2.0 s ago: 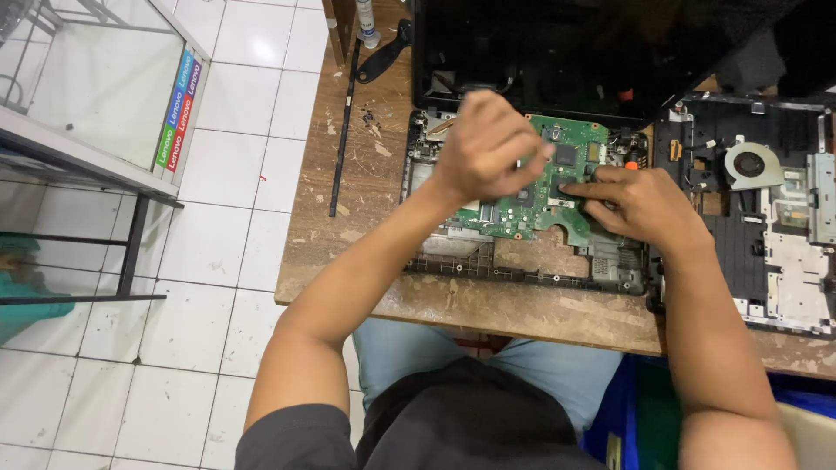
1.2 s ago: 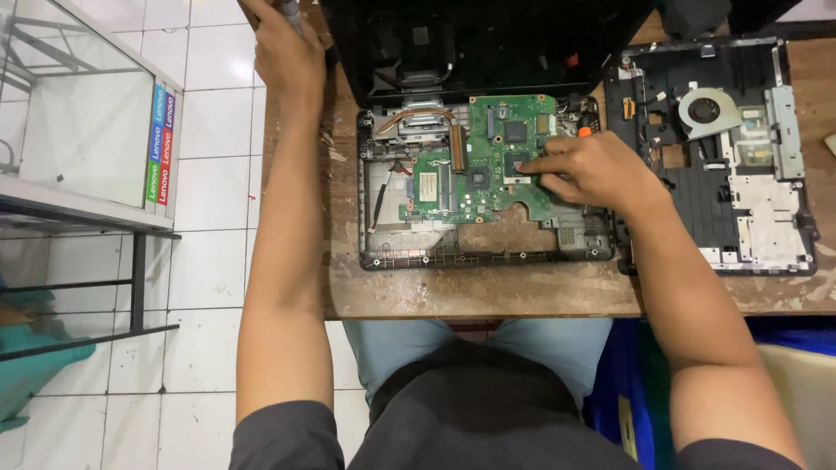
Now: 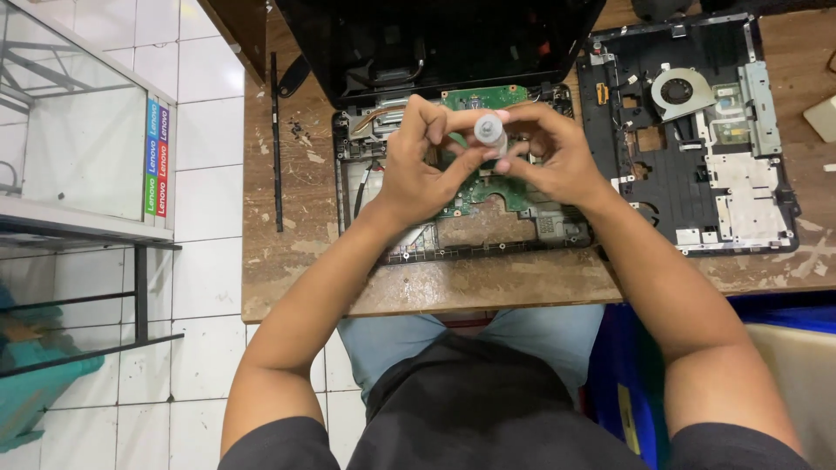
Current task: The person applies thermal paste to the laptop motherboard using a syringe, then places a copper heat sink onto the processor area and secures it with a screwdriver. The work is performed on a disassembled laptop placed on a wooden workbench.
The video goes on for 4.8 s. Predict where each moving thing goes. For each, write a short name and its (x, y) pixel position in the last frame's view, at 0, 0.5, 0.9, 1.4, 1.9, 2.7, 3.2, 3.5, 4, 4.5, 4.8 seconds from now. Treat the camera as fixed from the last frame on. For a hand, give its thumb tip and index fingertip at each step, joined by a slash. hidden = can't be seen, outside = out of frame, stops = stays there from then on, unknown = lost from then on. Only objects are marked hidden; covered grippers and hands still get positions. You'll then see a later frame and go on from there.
white thermal paste syringe: (491, 133) (529, 112) (542, 118) (529, 127) stops
left hand: (498, 145)/(449, 138) (490, 168)/(440, 121) (422, 135)/(403, 133) (430, 142)/(416, 140) stops
right hand: (493, 164)/(495, 115) (561, 105)/(555, 94) (573, 93)/(570, 95) (557, 96)/(558, 105) (550, 99)/(553, 107) stops

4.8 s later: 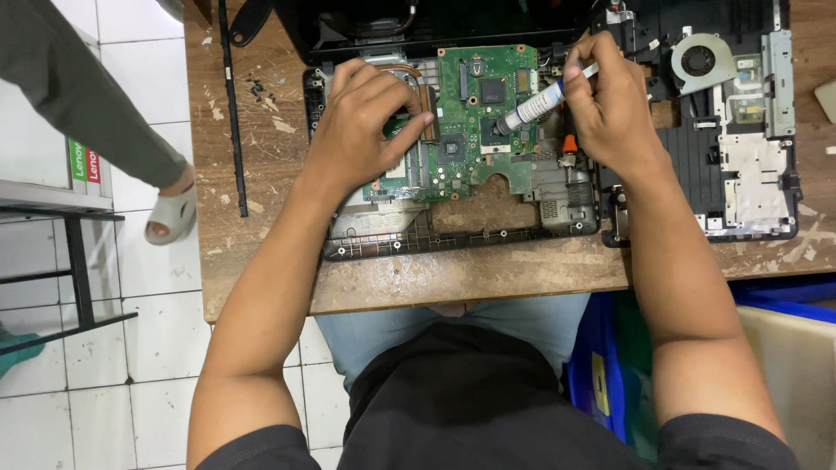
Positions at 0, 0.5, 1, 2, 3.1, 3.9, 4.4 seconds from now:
white thermal paste syringe: (541, 102) (541, 102) (541, 102) (541, 102) (536, 111) (561, 97) (615, 57)
right hand: (572, 66)/(570, 74) (570, 64)/(570, 74) (569, 66)/(571, 75) (568, 68)/(570, 76) (557, 85)/(565, 84) (592, 70)/(597, 75) (683, 24)/(665, 34)

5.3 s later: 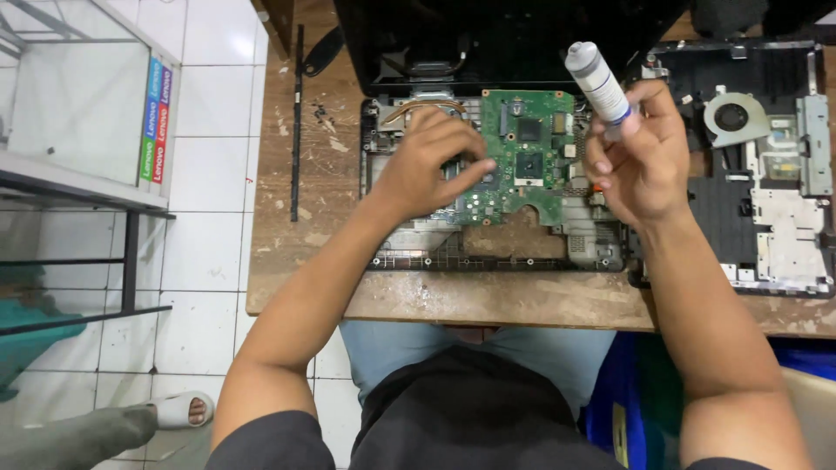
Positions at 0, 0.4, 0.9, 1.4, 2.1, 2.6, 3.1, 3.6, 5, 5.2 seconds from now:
white thermal paste syringe: (600, 86) (505, 156) (272, 19) (302, 49) (309, 57) (307, 53) (307, 53) (307, 53) (283, 42) (229, 14)
left hand: (496, 171)/(484, 163) (511, 181)/(521, 157) (299, 34)/(304, 42) (302, 56)/(287, 62) (313, 47)/(311, 57) (418, 144)/(417, 105) (421, 136)/(419, 90) (419, 137)/(418, 96) (278, 56)/(273, 44) (232, 30)/(217, 9)
right hand: (623, 119)/(626, 108) (519, 202)/(536, 168) (544, 166)/(558, 140) (527, 173)/(536, 151) (546, 160)/(561, 138) (589, 132)/(607, 110) (583, 137)/(601, 116) (569, 149)/(581, 132) (560, 159)/(573, 143) (558, 159)/(573, 144)

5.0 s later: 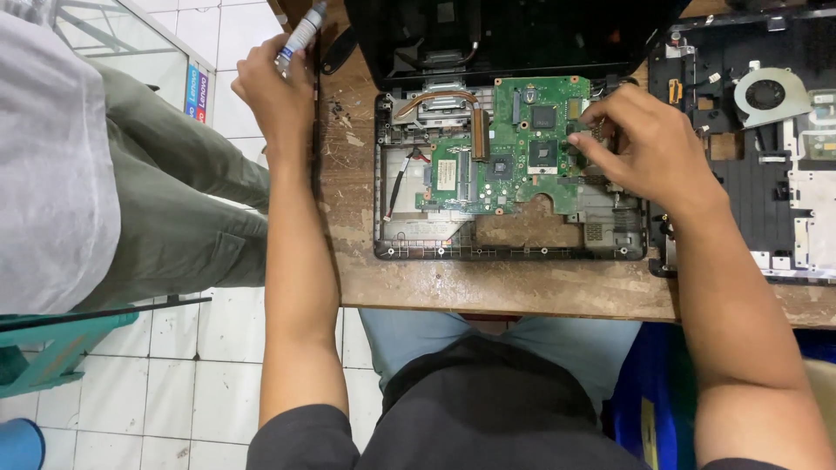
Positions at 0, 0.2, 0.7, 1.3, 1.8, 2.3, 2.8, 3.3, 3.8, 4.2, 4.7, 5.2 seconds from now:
white thermal paste syringe: (300, 37) (248, 12) (362, 46) (493, 134) (563, 115) (557, 141) (542, 145) (618, 109) (607, 114) (599, 117) (551, 143) (544, 143)
left hand: (297, 51)/(292, 39) (252, 27)/(238, 9) (393, 94)/(383, 57) (521, 162)/(521, 131) (519, 184)/(530, 160) (477, 130)/(465, 137) (479, 135)/(469, 137) (491, 184)/(504, 158) (496, 174)/(500, 159) (498, 171)/(475, 165) (486, 145)/(461, 159) (489, 138)/(470, 142)
right hand: (576, 140)/(590, 123) (574, 140)/(589, 123) (565, 147)/(577, 140) (525, 194)/(536, 141) (603, 115)/(608, 107) (584, 115)/(593, 118) (566, 123)/(576, 124) (673, 72)/(674, 84) (659, 75)/(661, 89) (651, 79)/(654, 90) (585, 113)/(593, 118) (571, 120)/(580, 122)

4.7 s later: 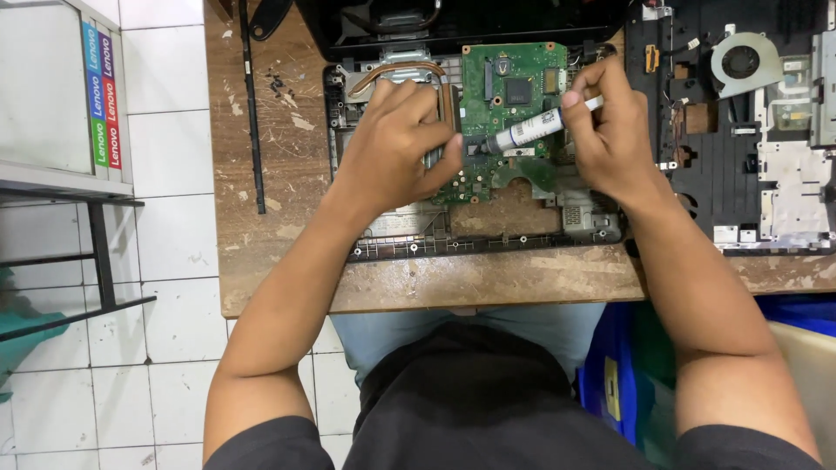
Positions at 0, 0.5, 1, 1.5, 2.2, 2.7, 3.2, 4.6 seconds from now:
white thermal paste syringe: (532, 128) (524, 128) (523, 128) (523, 129) (522, 129) (522, 129) (522, 130) (506, 139)
left hand: (460, 133)/(432, 150) (462, 124)/(441, 129) (460, 122)/(441, 126) (458, 122)/(439, 125) (458, 124)/(440, 126) (459, 123)/(441, 125) (459, 123)/(441, 125) (462, 127)/(438, 133)
right hand: (567, 91)/(574, 97) (551, 100)/(560, 101) (549, 100)/(559, 103) (550, 100)/(559, 101) (551, 100)/(559, 102) (551, 99)/(560, 102) (549, 101)/(560, 103) (528, 118)/(545, 113)

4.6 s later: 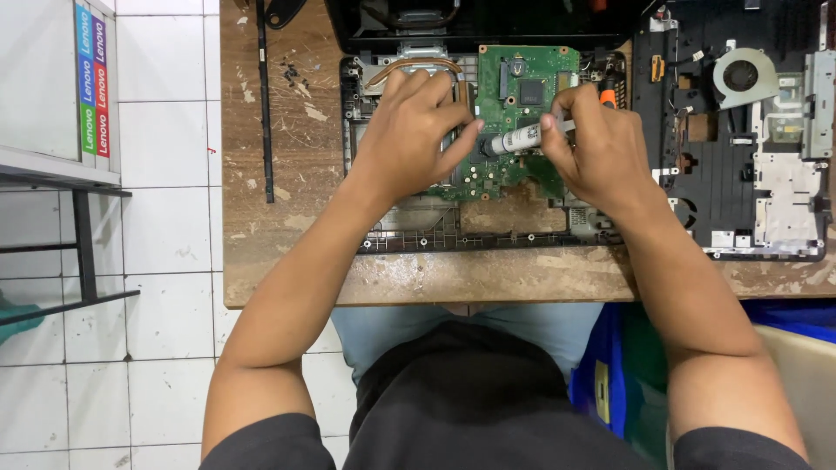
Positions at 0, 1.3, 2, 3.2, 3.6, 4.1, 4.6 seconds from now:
white thermal paste syringe: (521, 138) (587, 82) (580, 74) outside outside outside outside
copper heat sink: (427, 68) (427, 68) (427, 68) (424, 72) (423, 72) (450, 63) (552, 78)
left hand: (482, 123)/(457, 129) (457, 78)/(449, 44) (416, 56)/(412, 69) outside (240, 9)/outside (251, 16)/outside (274, 40)/(275, 12)
right hand: (545, 118)/(560, 115) (637, 59)/(627, 70) (615, 87)/(616, 76) (466, 158)/(469, 76) (456, 155)/(452, 71) (486, 162)/(476, 77) (578, 180)/(591, 107)

